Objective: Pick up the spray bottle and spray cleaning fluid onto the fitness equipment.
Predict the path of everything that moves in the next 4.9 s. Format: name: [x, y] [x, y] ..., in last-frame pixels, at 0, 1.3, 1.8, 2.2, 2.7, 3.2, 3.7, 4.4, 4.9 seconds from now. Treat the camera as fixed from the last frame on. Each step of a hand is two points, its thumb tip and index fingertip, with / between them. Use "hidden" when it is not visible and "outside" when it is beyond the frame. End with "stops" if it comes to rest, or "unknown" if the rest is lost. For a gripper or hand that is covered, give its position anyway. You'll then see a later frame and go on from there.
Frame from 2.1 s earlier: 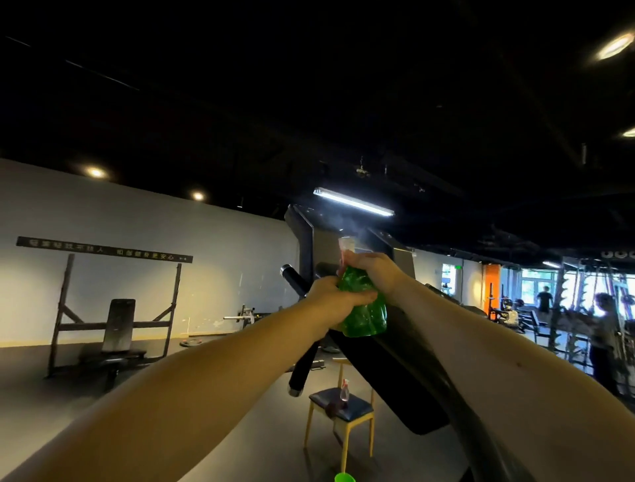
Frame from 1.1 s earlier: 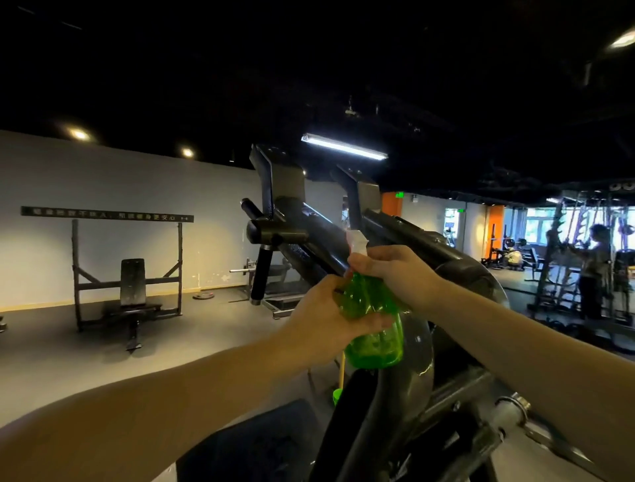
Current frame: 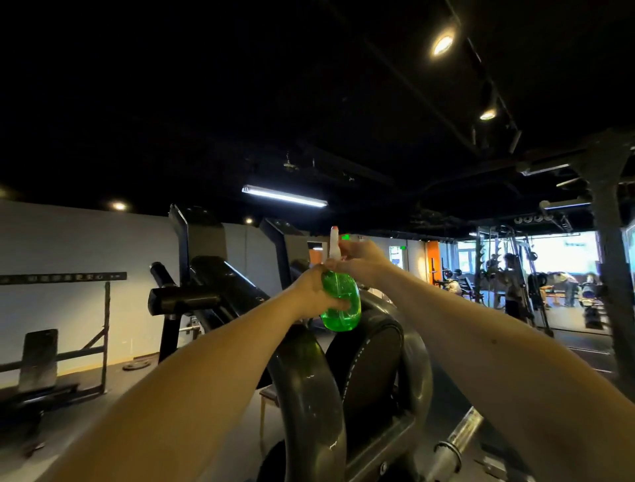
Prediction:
green spray bottle: [339, 287] [309, 287] [317, 304] [323, 265] [372, 256] [426, 340] [438, 384] outside outside
left hand: [350, 304]/[340, 270] [315, 291]/[304, 272] [321, 304]/[316, 292] [333, 275]/[320, 248] [382, 263]/[367, 239] [451, 351]/[420, 323] [455, 397]/[425, 362] outside/[428, 478] outside
right hand: [325, 261]/[327, 253] [299, 260]/[300, 264] [305, 274]/[311, 279] [313, 238]/[314, 238] [353, 218]/[357, 228] [404, 303]/[404, 304] [422, 348]/[421, 354] [421, 459]/[419, 463] outside

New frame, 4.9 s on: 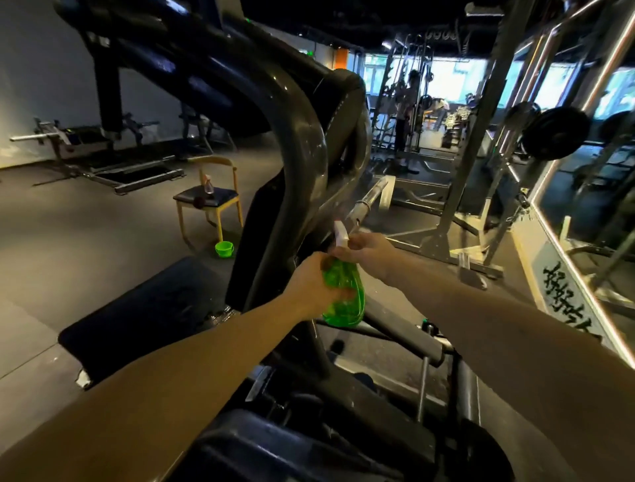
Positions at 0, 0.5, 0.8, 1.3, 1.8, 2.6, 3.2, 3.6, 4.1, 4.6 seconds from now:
green spray bottle: [342, 282] [310, 389] outside outside outside outside outside outside outside outside
left hand: [354, 294]/[339, 266] [323, 415]/[313, 358] outside/[285, 448] outside outside outside outside outside outside outside
right hand: [330, 248]/[335, 248] [298, 357]/[297, 336] [272, 465]/[275, 410] outside outside outside outside outside outside outside

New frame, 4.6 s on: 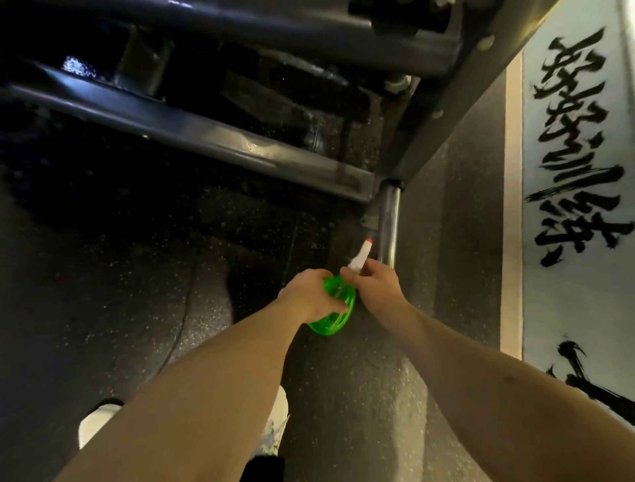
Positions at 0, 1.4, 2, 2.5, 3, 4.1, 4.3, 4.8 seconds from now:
green spray bottle: [337, 294] [246, 209] [134, 196] [84, 176] [70, 139] hidden hidden hidden
left hand: [348, 307]/[336, 282] [254, 214]/[245, 205] [146, 199]/[134, 190] [95, 180]/[71, 157] [88, 153]/[66, 107] unknown
right hand: [341, 271]/[346, 271] [241, 185]/[246, 185] [109, 171]/[123, 164] [22, 140]/[63, 120] [8, 84]/[72, 73] unknown

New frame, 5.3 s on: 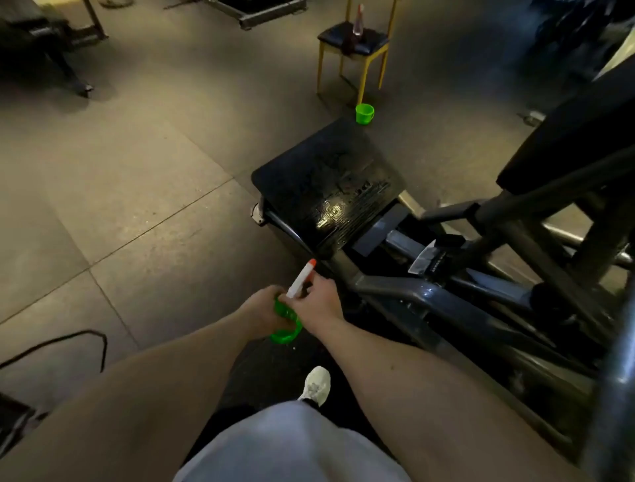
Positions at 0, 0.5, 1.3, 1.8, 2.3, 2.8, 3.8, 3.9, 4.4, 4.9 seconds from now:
green spray bottle: [288, 311] [321, 246] [335, 243] [337, 275] [319, 260] [347, 240] [330, 164] [327, 152] [316, 81] outside
left hand: [293, 326]/[287, 301] [323, 258]/[323, 237] [333, 249]/[341, 242] [337, 279]/[341, 272] [322, 263]/[320, 257] [349, 244]/[348, 239] [327, 169]/[337, 165] [322, 159]/[335, 154] [304, 92]/[331, 82] outside
right hand: [280, 300]/[299, 283] [320, 227]/[336, 228] [341, 233]/[354, 240] [344, 267]/[349, 271] [325, 250]/[330, 255] [351, 230]/[356, 233] [333, 157]/[350, 161] [330, 144]/[348, 148] [317, 60]/[336, 58] outside

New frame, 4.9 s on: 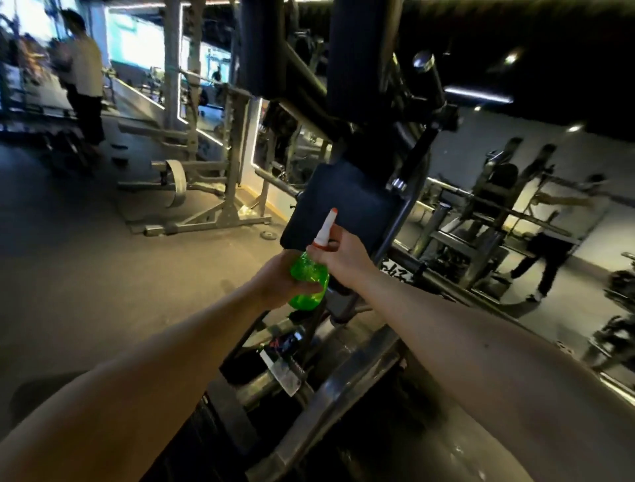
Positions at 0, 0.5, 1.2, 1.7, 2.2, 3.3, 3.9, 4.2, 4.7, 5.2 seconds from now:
green spray bottle: [312, 270] [364, 234] [397, 207] [353, 133] [315, 76] [312, 124] [299, 211] [285, 292] [249, 416] outside
left hand: [318, 289]/[309, 264] [378, 252]/[359, 224] [415, 228]/[388, 194] [374, 149]/[355, 116] [321, 102]/[312, 73] [321, 142]/[312, 107] [309, 229]/[300, 204] [289, 308]/[287, 288] [243, 457]/[260, 404] outside
right hand: [305, 250]/[314, 236] [369, 205]/[372, 206] [394, 173]/[405, 152] [342, 102]/[359, 72] [294, 42]/[311, 21] [294, 93]/[318, 73] [288, 191]/[309, 176] [278, 280]/[295, 264] [242, 405]/[265, 380] outside

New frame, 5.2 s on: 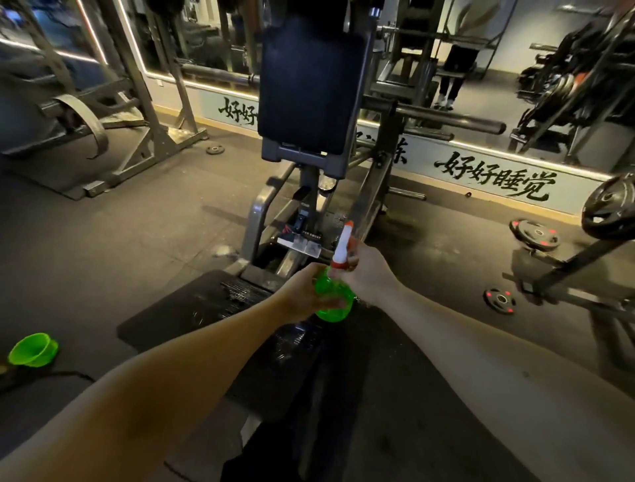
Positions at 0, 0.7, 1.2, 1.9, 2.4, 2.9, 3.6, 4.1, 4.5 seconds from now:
green spray bottle: [334, 282] [131, 224] [115, 123] outside outside [161, 3] [228, 35] [272, 48] [267, 82]
left hand: [347, 305]/[333, 269] [140, 242]/[142, 221] [123, 134]/[129, 122] outside outside [168, 9]/outside [231, 39]/[232, 34] [274, 49]/[274, 45] [271, 83]/[269, 79]
right hand: [326, 273]/[334, 252] [118, 212]/[130, 199] [91, 99]/[109, 80] outside outside outside [218, 11]/[229, 8] [266, 24]/[275, 26] [260, 60]/[267, 63]

